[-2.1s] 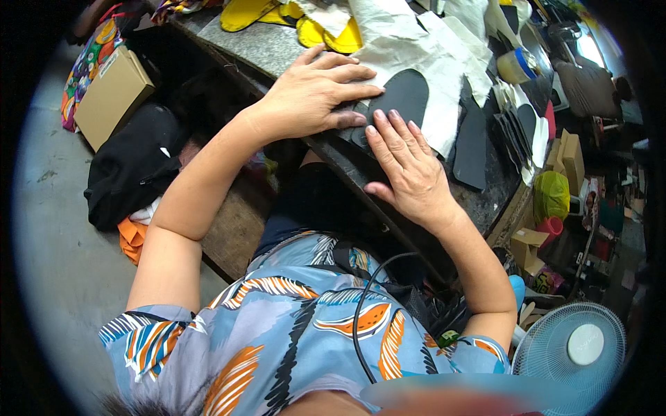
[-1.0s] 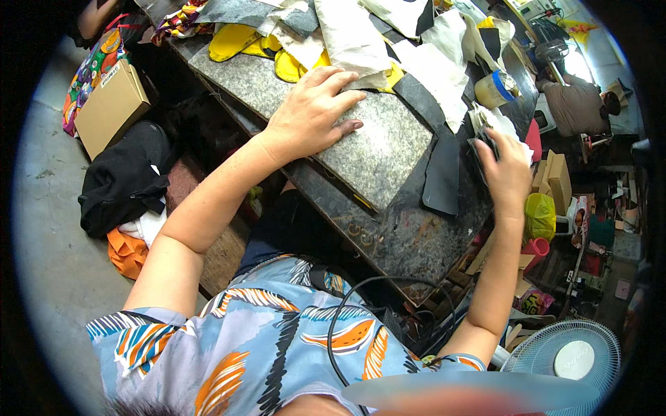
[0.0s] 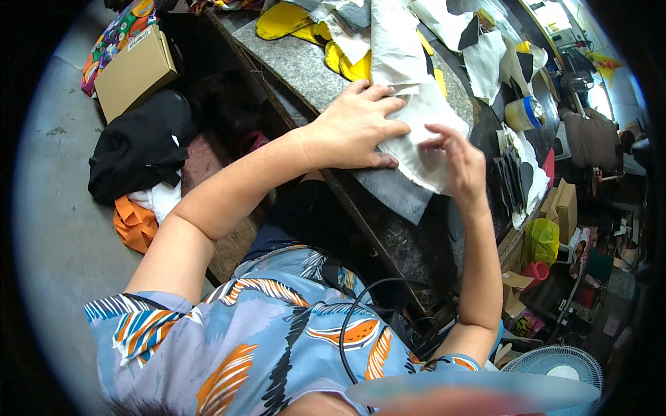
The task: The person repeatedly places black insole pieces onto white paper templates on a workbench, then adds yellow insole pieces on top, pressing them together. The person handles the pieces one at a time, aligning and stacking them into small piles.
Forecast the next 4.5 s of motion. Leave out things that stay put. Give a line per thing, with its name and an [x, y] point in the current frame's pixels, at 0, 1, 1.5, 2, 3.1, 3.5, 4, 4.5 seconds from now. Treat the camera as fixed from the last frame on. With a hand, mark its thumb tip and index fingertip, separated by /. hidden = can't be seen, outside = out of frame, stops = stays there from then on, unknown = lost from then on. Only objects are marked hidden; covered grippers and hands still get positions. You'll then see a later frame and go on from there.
white cloth piece with gray strip: [425, 144] [437, 117] [437, 117] [437, 117] [437, 117] [424, 124] [407, 103] [419, 106]
black insole with yellow underside: [439, 81] [522, 114] [445, 159] [451, 147] [438, 190] [464, 168] [433, 139] [467, 146]
black insole piece: [471, 194] [471, 194] [450, 205] [474, 197] [477, 185] stops
left hand: [390, 159]/[408, 123] [436, 164]/[442, 99] [429, 133]/[433, 118] [419, 129]/[436, 107] [415, 124]/[401, 105] [393, 151]/[403, 126] [380, 145]/[412, 105] [426, 155]/[428, 152]
right hand: [443, 136]/[430, 127] [533, 128]/[536, 126] [451, 203]/[456, 191] [486, 184]/[484, 173] [454, 180]/[441, 166] [485, 154]/[476, 146] [457, 131]/[458, 120] [476, 137]/[475, 131]

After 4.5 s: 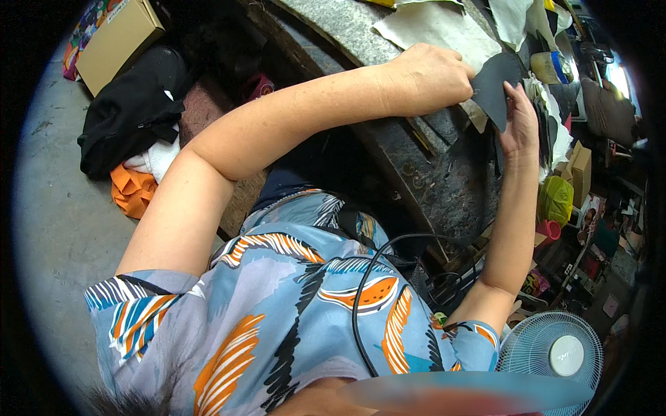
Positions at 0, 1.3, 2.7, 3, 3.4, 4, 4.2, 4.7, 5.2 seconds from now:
white cloth piece with gray strip: [442, 40] [456, 72] hidden hidden hidden hidden hidden hidden hidden
black insole with yellow underside: [495, 88] [494, 35] stops
white cloth piece with gray strip: hidden outside [428, 36] [421, 54] [430, 88] [433, 76] stops
white cloth piece with gray strip: outside outside outside outside outside outside outside outside [542, 14]
left hand: [451, 93]/[452, 90] [425, 77]/[427, 48] [411, 53]/[420, 53] [388, 74]/[397, 60] [374, 77]/[389, 16] [418, 37]/outside outside [424, 19]/outside outside
right hand: [502, 81]/[500, 74] outside [482, 92]/[501, 68] [494, 98]/[498, 102] [470, 131]/[471, 134] [528, 64]/[527, 49] [451, 3]/outside outside unknown

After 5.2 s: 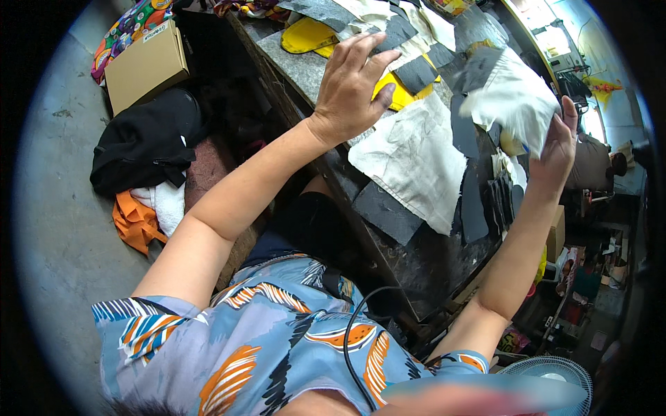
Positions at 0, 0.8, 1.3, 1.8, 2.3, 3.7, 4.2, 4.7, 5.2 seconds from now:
black insole with yellow underside: [462, 127] [462, 127] [462, 127] [462, 127] [462, 127] [437, 175] [421, 177] stops
white cloth piece with gray strip: [508, 96] [419, 166] [429, 179] [422, 168] [415, 166] [412, 142] [404, 135] [407, 129] [424, 128]
left hand: [405, 90]/[396, 44] [416, 172]/[416, 139] [420, 205]/[426, 155] [395, 140]/[400, 121] [384, 135]/[412, 112] [383, 196]/[428, 136] [376, 199]/[422, 130] [386, 197]/[429, 132] [401, 190]/[426, 122]
right hand: [556, 119]/[559, 96] [496, 163]/[473, 145] [480, 190]/[468, 147] [506, 172]/[523, 151] [449, 178]/[466, 143] [461, 171]/[463, 170] [443, 172]/[445, 173] [443, 173]/[446, 174] [440, 174]/[444, 180]

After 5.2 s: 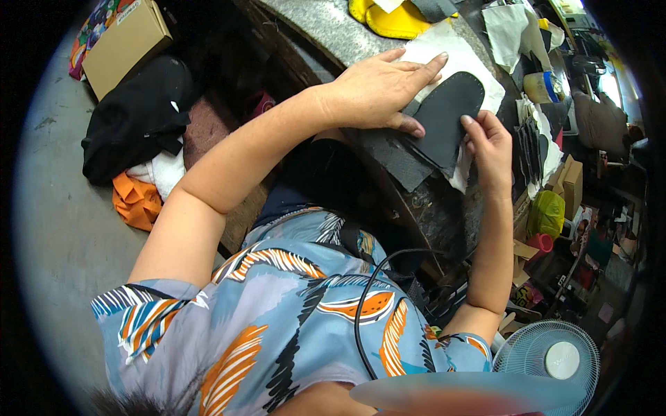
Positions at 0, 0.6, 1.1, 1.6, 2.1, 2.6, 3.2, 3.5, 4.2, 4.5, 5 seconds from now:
black insole with yellow underside: [445, 120] [441, 118] [499, 108] [543, 143] [549, 148] stops
white cloth piece with gray strip: hidden hidden [424, 115] [442, 107] [439, 113] [439, 113] [439, 113] [439, 113] [445, 105] [432, 104] [457, 63]
white cloth piece with gray strip: [447, 60] [474, 85] [468, 86] [543, 122] [553, 132] stops
black insole with yellow underside: hidden hidden hidden [437, 26] [437, 26] [434, 26] [473, 54] [458, 99] [511, 129] [492, 123] [450, 118]
left hand: [420, 132]/[446, 57] [423, 111]/[439, 81] [407, 145]/[433, 125] [405, 150]/[428, 127] [431, 83]/[432, 54] [413, 45]/outside [450, 57]/[455, 50] [432, 93]/[437, 70] [417, 95]/[434, 79] [409, 93]/[418, 80] [421, 91]/[442, 66]
right hand: [463, 115]/[467, 122] [424, 165]/[433, 133] [516, 114]/[514, 103] [549, 154]/[551, 147] [499, 90]/[498, 78] [450, 14]/[455, 16] [461, 114]/[463, 105] [507, 106]/[505, 90] [532, 118]/[529, 113] [520, 108]/[515, 102] [480, 92]/[473, 87]

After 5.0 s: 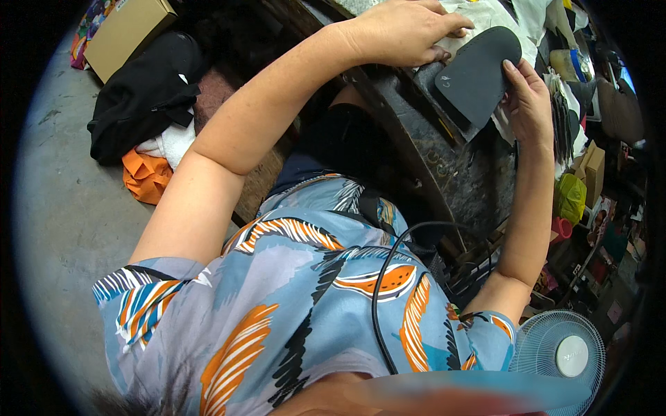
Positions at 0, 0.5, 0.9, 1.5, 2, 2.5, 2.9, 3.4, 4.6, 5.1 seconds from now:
white cloth piece with gray strip: [481, 26] [483, 28] [485, 28] [486, 28] [488, 30] [494, 36] [504, 42] [494, 54] [567, 102] [577, 108]
black insole with yellow underside: [478, 77] [473, 82] [472, 83] [476, 82] [475, 85] [480, 86] [484, 69] [469, 84] [567, 120] [579, 124]
left hand: [444, 53]/[465, 28] [441, 52]/[462, 27] [440, 51]/[460, 28] [442, 54]/[461, 28] [454, 62]/[468, 27] [443, 87]/[471, 18] [442, 77]/[468, 20] [453, 23]/outside [436, 51]/[454, 23] [442, 63]/[456, 30]
right hand: [506, 59]/[498, 54] [504, 66]/[497, 61] [503, 67]/[496, 60] [507, 69]/[500, 61] [505, 72]/[500, 64] [501, 72]/[503, 80] [447, 113]/[475, 64] [430, 121]/[438, 81] [551, 120]/[563, 117] outside

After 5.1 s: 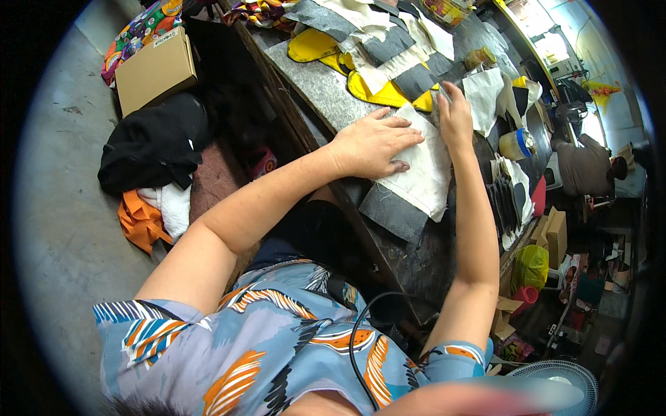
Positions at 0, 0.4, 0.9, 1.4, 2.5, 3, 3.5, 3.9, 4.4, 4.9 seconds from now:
white cloth piece with gray strip: [414, 177] [414, 177] [414, 177] [414, 177] [414, 177] [414, 177] [437, 166] [443, 176] stops
white cloth piece with gray strip: [435, 44] [438, 47] [440, 52] [458, 60] [473, 99] [460, 83] stops
stained white cloth piece with gray strip: [400, 73] [400, 73] [400, 73] [400, 73] [421, 121] [364, 110] [381, 122] [391, 130] [394, 127] [387, 136]
yellow insole with black backing: [375, 93] [375, 93] [375, 93] [375, 93] [375, 93] [375, 93] [404, 93] [428, 94] [431, 61] [439, 89]
left hand: [405, 166]/[419, 136] [405, 169]/[420, 137] [407, 168]/[420, 137] [429, 150]/[436, 118] [414, 103]/[417, 93] [352, 83]/[363, 63] [356, 98]/[388, 67] [394, 86]/[420, 49] [391, 87]/[415, 52] [413, 73]/[433, 52]
right hand: [440, 96]/[445, 83] [435, 76]/[439, 69] [451, 75]/[456, 70] [476, 81]/[489, 65] [453, 150]/[469, 131] [479, 108]/[492, 96] [450, 145]/[457, 132] [422, 94]/[422, 74] [454, 80]/[457, 77] [462, 100]/[464, 97]

